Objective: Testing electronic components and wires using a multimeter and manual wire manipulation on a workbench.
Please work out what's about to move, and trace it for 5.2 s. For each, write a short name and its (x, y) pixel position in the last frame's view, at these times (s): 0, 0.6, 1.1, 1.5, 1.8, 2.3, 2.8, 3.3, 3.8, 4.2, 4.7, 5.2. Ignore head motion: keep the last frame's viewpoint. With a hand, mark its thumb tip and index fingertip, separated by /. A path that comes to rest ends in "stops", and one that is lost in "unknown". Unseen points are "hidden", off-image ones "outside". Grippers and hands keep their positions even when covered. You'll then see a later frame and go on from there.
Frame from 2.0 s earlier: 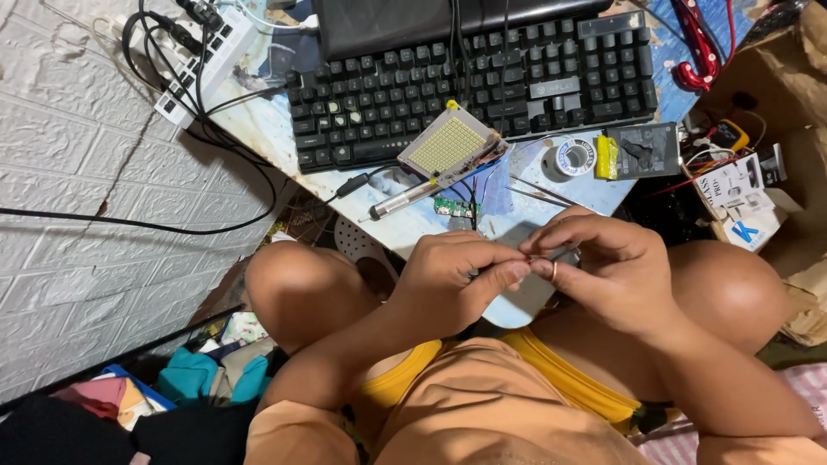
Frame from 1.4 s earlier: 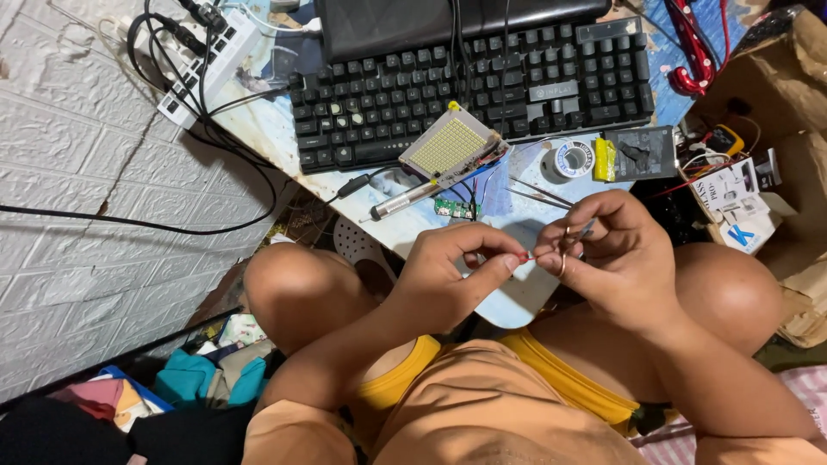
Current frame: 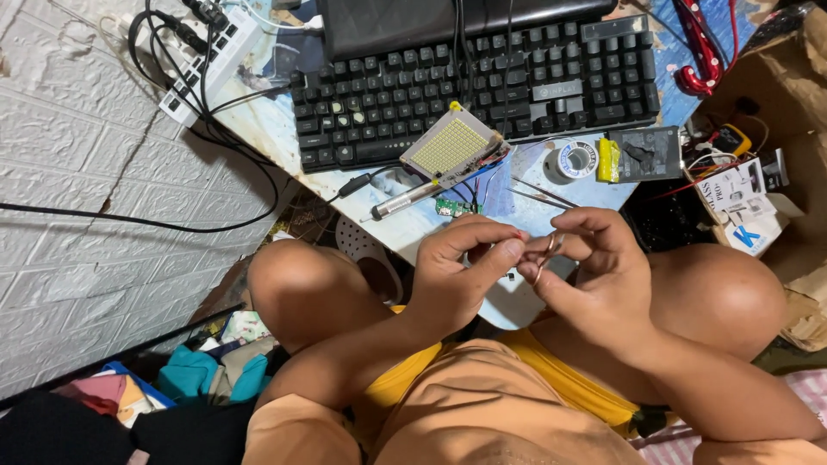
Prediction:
thin red wire: (523, 239) (515, 247) (517, 249) (493, 243) (507, 247) (503, 248) (493, 231) (492, 231) (494, 223) (496, 220) (481, 230) (494, 229)
small metal scissors: (549, 252) (550, 249) (546, 251) (535, 292) (544, 242) (537, 238) (529, 251) (522, 244) (545, 238) (555, 211) (529, 289) (531, 278)
left hand: (522, 245)/(524, 238) (511, 239)/(517, 236) (511, 240)/(518, 240) (478, 227)/(487, 228) (487, 229)/(495, 229) (489, 224)/(497, 229) (486, 217)/(494, 224) (475, 209)/(483, 213) (469, 203)/(475, 202) (472, 205)/(477, 202) (447, 211)/(455, 208) (466, 216)/(471, 212)
right hand: (521, 273)/(552, 222) (521, 275)/(548, 223) (520, 274)/(545, 228) (519, 305)/(522, 266) (513, 267)/(526, 237) (506, 264)/(525, 230) (499, 260)/(538, 222) (497, 239)/(534, 206) (508, 232)/(553, 198) (518, 226)/(564, 185) (527, 352)/(505, 323) (545, 341)/(518, 321)

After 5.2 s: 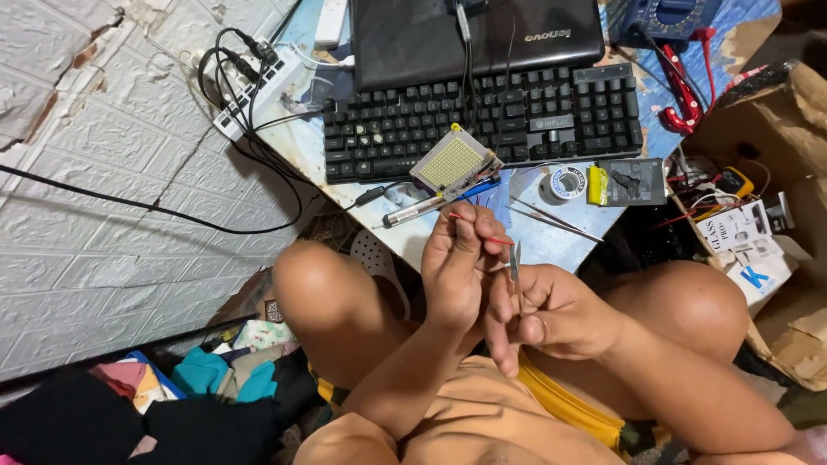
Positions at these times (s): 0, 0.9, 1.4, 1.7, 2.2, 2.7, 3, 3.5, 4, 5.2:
thin red wire: (488, 238) (492, 245) (473, 242) (479, 245) (494, 251) (505, 254) (502, 259) (504, 237) (501, 252) (489, 266)
small metal scissors: (517, 279) (515, 273) (515, 275) (520, 273) (535, 272) (569, 245) (545, 255) (560, 238) (541, 248) (546, 250)
left hand: (464, 224)/(469, 222) (471, 226)/(474, 226) (476, 237)/(476, 240) (483, 241)/(484, 245) (495, 248)/(498, 252) (479, 239)/(484, 235) (484, 245)/(487, 239) (454, 256)/(437, 228) (444, 249)/(439, 235) (501, 266)/(509, 260)
right hand: (526, 334)/(505, 319) (518, 318)/(500, 307) (514, 311)/(506, 304) (523, 309)/(513, 305) (529, 309)/(527, 308) (530, 259)/(551, 238) (515, 267)/(534, 248) (526, 247)/(555, 224) (512, 265)/(543, 225) (516, 268)/(547, 229)

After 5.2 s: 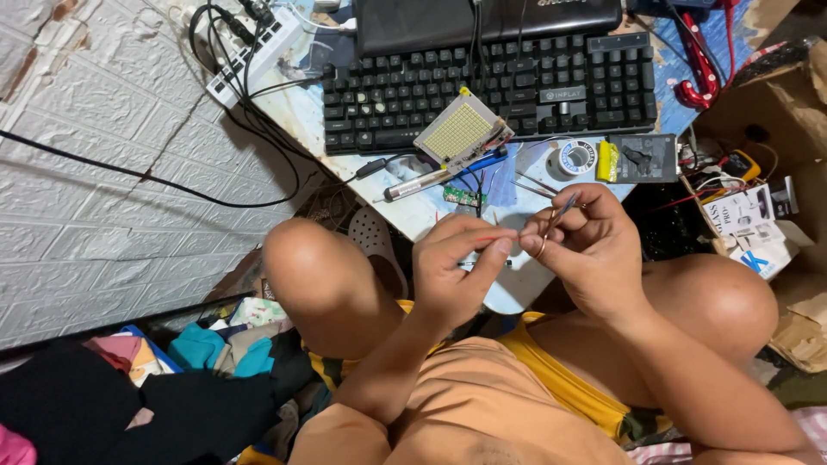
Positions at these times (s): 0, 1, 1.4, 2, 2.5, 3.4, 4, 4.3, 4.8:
thin red wire: (494, 239) (514, 249) (501, 254) (503, 254) (507, 256) hidden hidden hidden hidden
small metal scissors: (552, 223) (543, 236) (527, 263) stops
left hand: (507, 238)/(515, 232) (513, 241)/(518, 242) (501, 246)/(500, 249) (499, 247)/(503, 249) (500, 249)/(505, 251) (499, 245)/(505, 251) (508, 250)/(512, 254) (507, 246)/(510, 249) (506, 248)/(510, 246)
right hand: (520, 242)/(554, 202) (521, 253)/(549, 216) (511, 275)/(518, 241) (511, 275)/(513, 256) (513, 274)/(507, 259) (514, 277)/(506, 265) (512, 276)/(507, 262) (517, 275)/(510, 263) (518, 269)/(512, 257)

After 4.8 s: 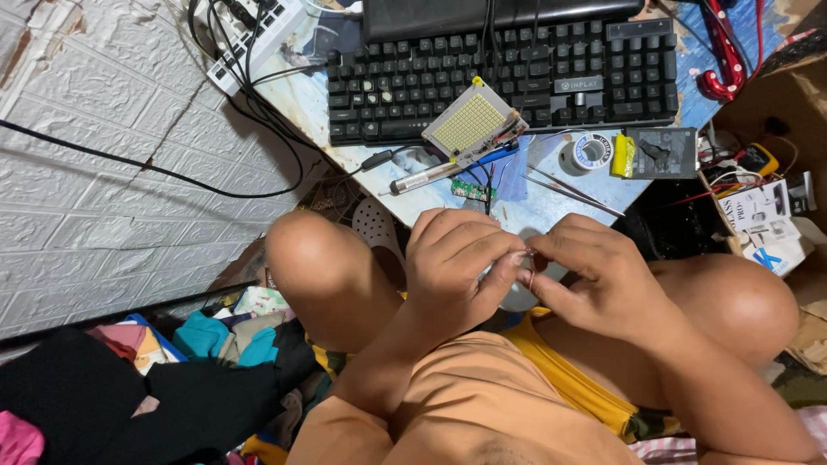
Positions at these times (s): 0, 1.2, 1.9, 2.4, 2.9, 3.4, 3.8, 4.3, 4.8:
thin red wire: hidden (512, 228) (519, 224) (534, 236) hidden hidden hidden (532, 235) (530, 232)
small metal scissors: (532, 266) (527, 238) (564, 248) (537, 262) (538, 249) (537, 254) (541, 259) (540, 256) (554, 268)
left hand: (517, 248)/(522, 245) (510, 216)/(516, 219) (507, 225)/(515, 230) (530, 234)/(533, 236) (525, 232)/(530, 223) (520, 224)/(526, 223) (523, 234)/(530, 230) (524, 231)/(527, 232) (507, 225)/(529, 227)
right hand: (528, 268)/(522, 256) (525, 253)/(522, 253) (543, 261)/(555, 253) (532, 275)/(532, 264) (535, 266)/(536, 265) (532, 270)/(537, 274) (535, 267)/(534, 257) (532, 267)/(533, 263) (540, 284)/(546, 279)

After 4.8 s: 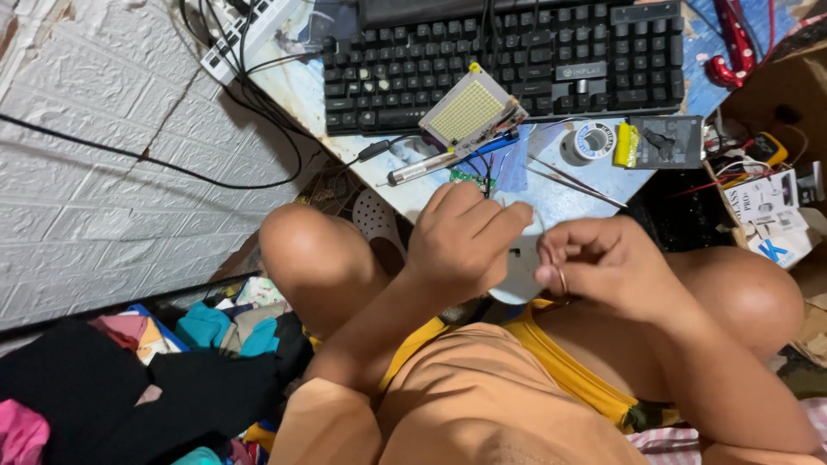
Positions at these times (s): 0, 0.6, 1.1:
small metal scissors: (553, 261) (564, 237) (578, 228)
left hand: (504, 217)/(527, 220) (512, 218)/(520, 220) (526, 227)/(536, 235)
right hand: (539, 277)/(546, 271) (538, 257)/(552, 250) (542, 233)/(558, 219)

